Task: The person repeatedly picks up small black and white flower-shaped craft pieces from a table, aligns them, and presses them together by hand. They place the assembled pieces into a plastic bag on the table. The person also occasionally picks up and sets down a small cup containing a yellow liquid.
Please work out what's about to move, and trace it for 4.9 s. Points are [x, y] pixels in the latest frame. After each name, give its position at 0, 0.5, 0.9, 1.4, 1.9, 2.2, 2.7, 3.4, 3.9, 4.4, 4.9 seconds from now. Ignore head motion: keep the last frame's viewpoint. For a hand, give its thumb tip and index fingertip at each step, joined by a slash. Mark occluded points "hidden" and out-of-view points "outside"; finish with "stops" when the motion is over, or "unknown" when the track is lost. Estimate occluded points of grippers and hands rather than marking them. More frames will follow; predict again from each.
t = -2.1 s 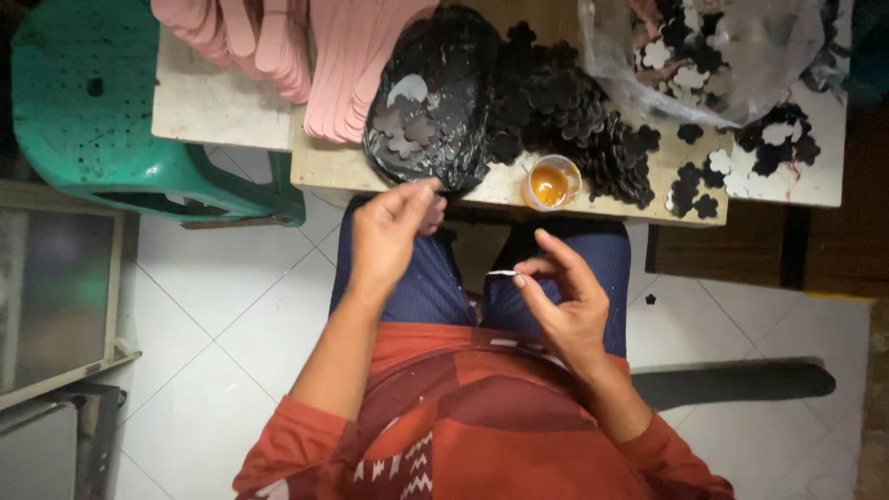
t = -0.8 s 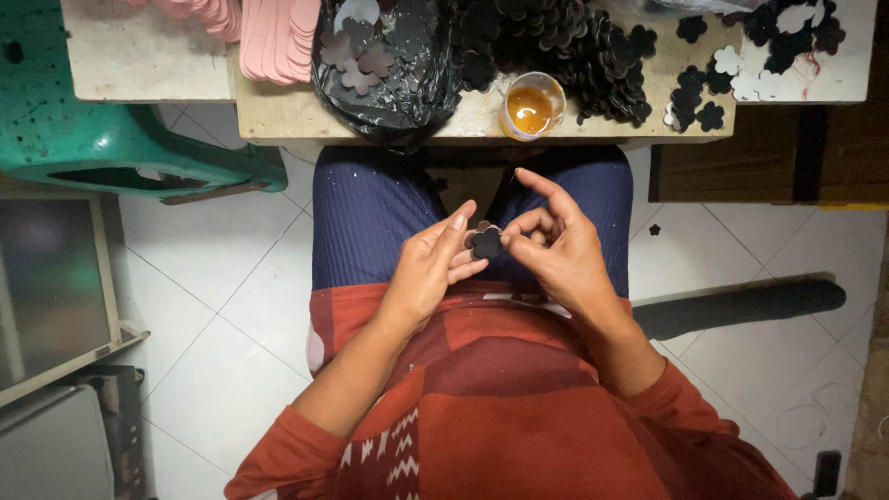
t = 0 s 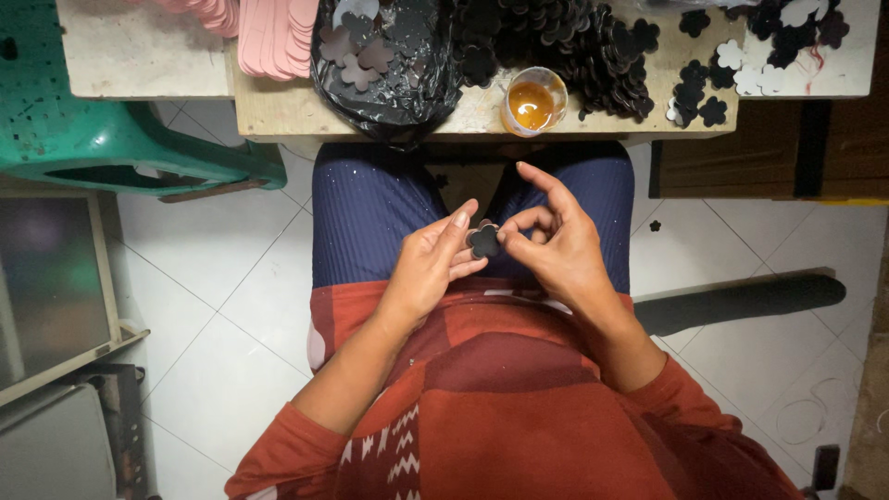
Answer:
black-and-white flower cutout: [485, 242] [487, 242] [486, 242] [488, 233] [487, 228] [483, 236] [478, 242] [643, 78] hidden hidden hidden
brown flower cutout: [482, 236] [484, 238] [483, 238] [486, 232] [487, 225] [483, 236] [478, 242] [643, 78] hidden hidden hidden
black-and-white flower cutout: [689, 93] [689, 93] [689, 93] [689, 93] [689, 93] [689, 93] [689, 93] [689, 93] [689, 93] [690, 101] [637, 138]
left hand: [459, 216]/[476, 204] [477, 239]/[470, 201] [476, 238]/[469, 199] [477, 231]/[459, 185] [482, 238]/[458, 187] [487, 249]/[466, 195] [480, 252]/[467, 201] [456, 241]/[453, 208] [451, 238]/[447, 210] [451, 241]/[449, 213] [481, 237]/[486, 209]
right hand: [504, 237]/[524, 170] [529, 211]/[609, 135] [503, 235]/[545, 156] [494, 246]/[520, 170] [501, 237]/[528, 166] [501, 234]/[528, 166] [490, 244]/[509, 172] [655, 80]/[759, 34] [725, 141]/[817, 111] [664, 119]/[773, 78] [634, 157]/[725, 102]

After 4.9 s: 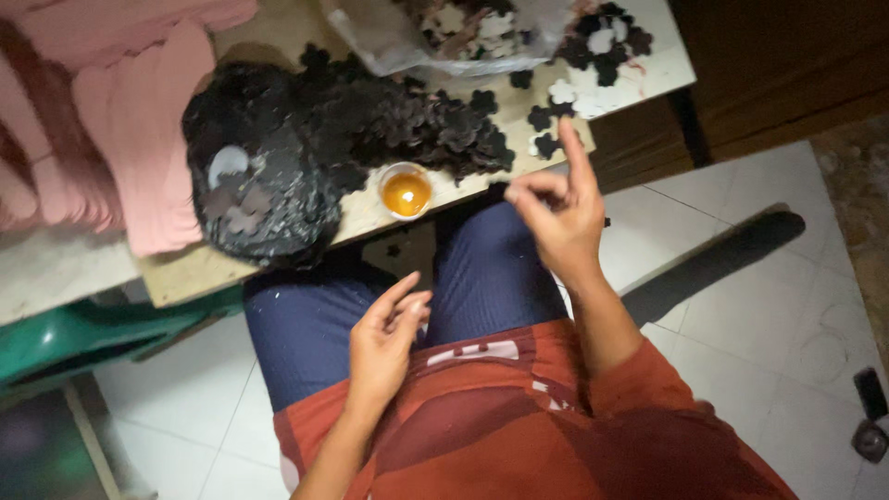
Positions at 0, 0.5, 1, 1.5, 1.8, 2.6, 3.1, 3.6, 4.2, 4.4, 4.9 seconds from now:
black-and-white flower cutout: [500, 187] [412, 297] [416, 301] [414, 300] [416, 301] [407, 294] [408, 290] [410, 273] [407, 232] [407, 273] [413, 282]
brown flower cutout: [219, 203] [219, 203] [219, 203] [219, 203] [219, 203] [219, 203] [230, 194] [271, 220] [405, 305] [387, 298] [381, 299]
left hand: [417, 305]/[415, 277] [406, 297]/[400, 265] [405, 305]/[393, 266] [403, 304]/[390, 267] [401, 305]/[390, 266] [257, 219]/[253, 213] [251, 195]/[227, 177] [268, 220]/[267, 222] [403, 298]/[402, 298] [392, 286]/[391, 286] [387, 288]/[386, 284]
right hand: [515, 195]/[568, 128] [447, 308]/[432, 277] [442, 311]/[414, 300] [454, 279]/[437, 268] [480, 257]/[472, 239] [444, 282]/[442, 237] [444, 281]/[441, 237] [444, 264]/[449, 211] [439, 222]/[458, 163] [436, 262]/[445, 198] [442, 273]/[446, 210]

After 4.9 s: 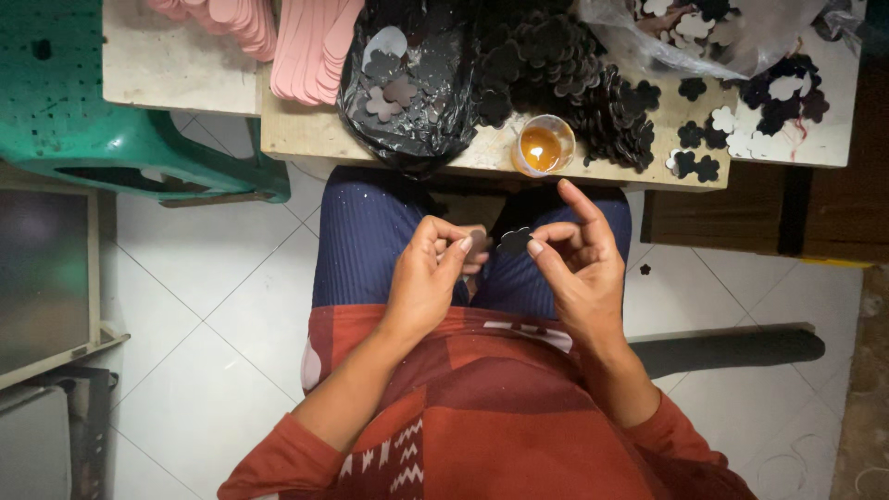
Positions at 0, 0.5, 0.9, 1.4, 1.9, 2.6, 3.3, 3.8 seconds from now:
black-and-white flower cutout: [515, 240] [510, 250] [502, 256] [500, 268] [494, 274] [492, 272] [492, 269] [491, 258]
brown flower cutout: [475, 243] [482, 254] [483, 250] [490, 260] [491, 270] [490, 270] [492, 268] [493, 256]
left hand: [469, 237]/[468, 234] [477, 239]/[477, 236] [475, 239]/[473, 236] [475, 255]/[496, 237] [469, 245]/[489, 238] [469, 245]/[486, 236] [490, 271]/[483, 232] [486, 264]/[480, 222]
right hand: [534, 245]/[564, 187] [530, 253]/[560, 193] [523, 260]/[549, 199] [523, 268]/[547, 200] [518, 272]/[534, 202] [510, 267]/[529, 201] stops

